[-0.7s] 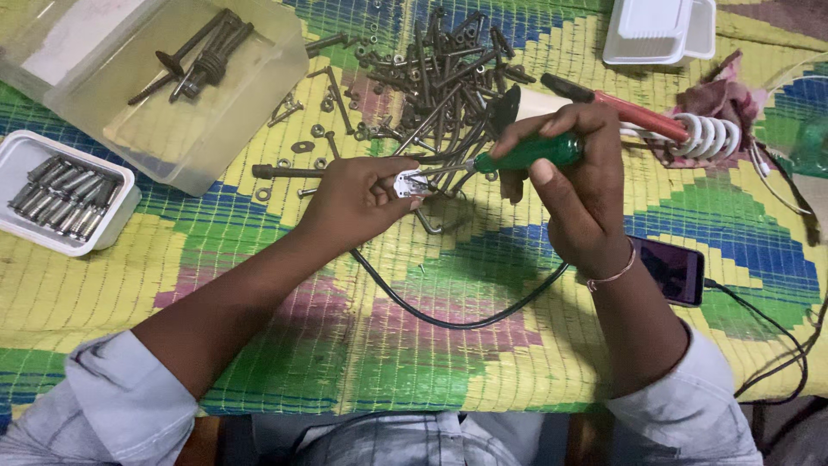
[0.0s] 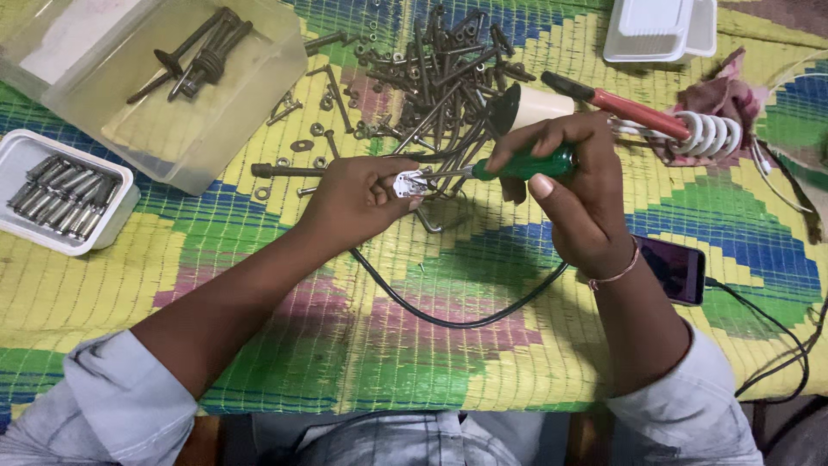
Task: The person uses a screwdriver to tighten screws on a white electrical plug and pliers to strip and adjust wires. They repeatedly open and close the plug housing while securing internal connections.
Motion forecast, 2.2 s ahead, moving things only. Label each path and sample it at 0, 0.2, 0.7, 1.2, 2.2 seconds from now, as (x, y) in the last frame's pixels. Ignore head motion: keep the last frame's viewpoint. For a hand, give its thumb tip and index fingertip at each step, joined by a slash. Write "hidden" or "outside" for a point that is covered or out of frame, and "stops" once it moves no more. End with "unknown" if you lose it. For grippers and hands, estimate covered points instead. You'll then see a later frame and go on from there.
right hand: (536, 180)/(551, 161) (532, 178)/(545, 159) (511, 156)/(526, 146) (519, 145)/(534, 143) (506, 182)/(523, 151)

